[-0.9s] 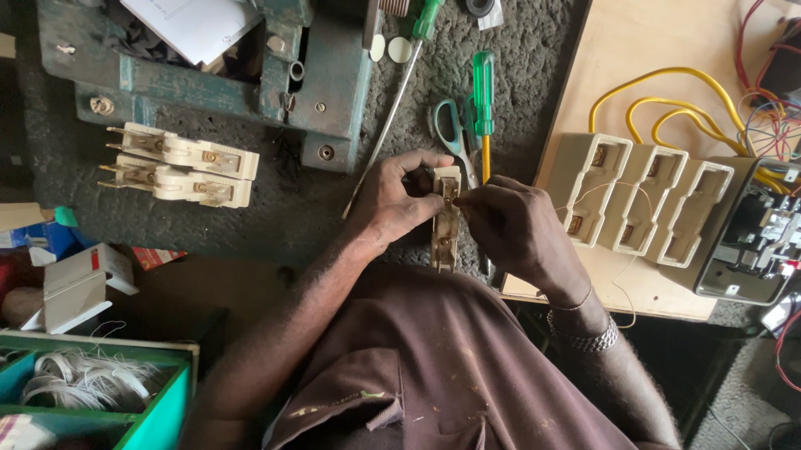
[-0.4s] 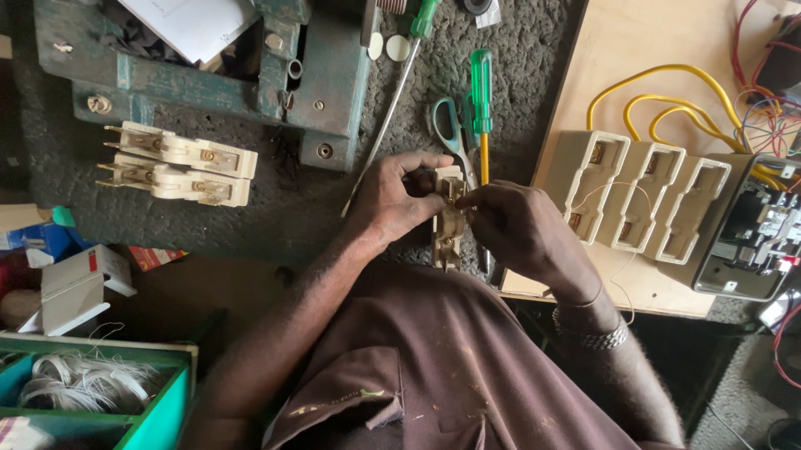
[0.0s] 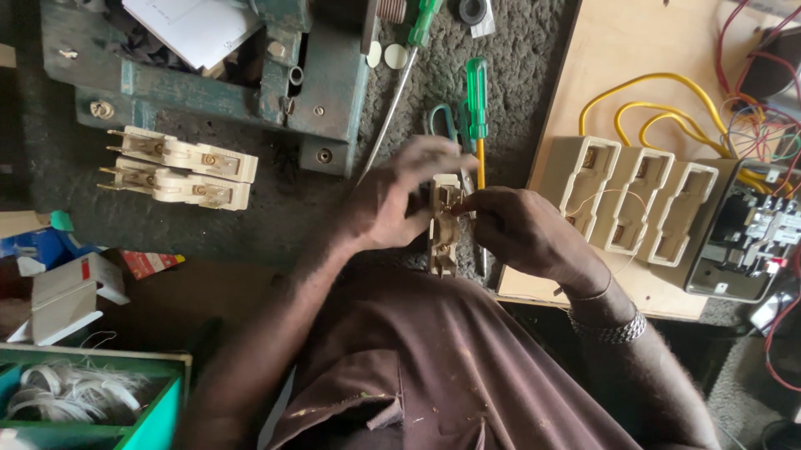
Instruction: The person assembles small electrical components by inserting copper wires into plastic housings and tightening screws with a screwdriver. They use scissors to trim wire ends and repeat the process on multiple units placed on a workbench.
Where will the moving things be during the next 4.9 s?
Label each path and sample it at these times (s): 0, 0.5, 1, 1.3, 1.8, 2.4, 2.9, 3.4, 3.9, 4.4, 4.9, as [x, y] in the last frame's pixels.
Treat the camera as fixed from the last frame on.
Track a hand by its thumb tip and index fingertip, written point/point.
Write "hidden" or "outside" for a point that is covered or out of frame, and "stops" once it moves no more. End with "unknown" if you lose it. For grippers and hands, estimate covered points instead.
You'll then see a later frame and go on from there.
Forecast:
thin copper wire: [611, 191] [604, 206] [574, 282] [545, 294] [501, 341] [469, 308] [442, 281] [442, 272] [439, 273] [383, 245] [383, 242]
left hand: [434, 209]/[465, 167] [442, 220]/[446, 196] [443, 214]/[450, 173] [439, 221]/[426, 199] [438, 222]/[437, 192] [426, 217]/[428, 210] [428, 213]/[426, 203] [430, 212]/[428, 201] [425, 207]/[419, 197] stops
right hand: [481, 225]/[457, 212] [465, 244]/[447, 221] [446, 293]/[436, 243] [430, 304]/[432, 243] [471, 275]/[483, 226] [440, 277]/[439, 252] [460, 237]/[447, 197] [447, 246]/[444, 193] [455, 239]/[441, 198] [455, 239]/[438, 203] [470, 239]/[436, 209]

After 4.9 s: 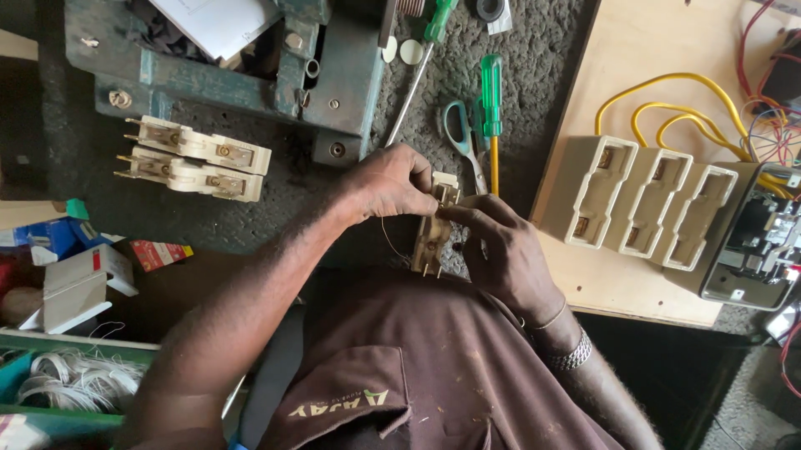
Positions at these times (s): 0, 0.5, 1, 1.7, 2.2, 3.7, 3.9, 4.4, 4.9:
thin copper wire: [389, 244] [389, 246] [390, 248] [390, 248] [390, 247] [407, 259] [409, 256] [481, 278] [467, 272]
teal-handled scissors: [467, 149] [467, 149] [467, 149] [467, 149] [467, 149] [471, 151] [479, 151] [590, 194] [533, 237]
green-handled screwdriver with yellow shaft: [493, 145] [493, 145] [493, 145] [493, 145] [493, 145] [512, 139] [536, 136] stops
left hand: [429, 209]/[420, 200] [424, 209]/[418, 197] [422, 202]/[423, 195] [426, 207]/[422, 192] [423, 209]/[423, 193] [427, 198]/[452, 174] stops
right hand: [477, 243]/[443, 212] [474, 247]/[438, 207] [470, 253]/[436, 210] [470, 244]/[444, 213] [461, 254]/[437, 212] [468, 194]/[486, 170] [471, 191]/[488, 160] [536, 229]/[546, 204] [483, 228]/[500, 218]

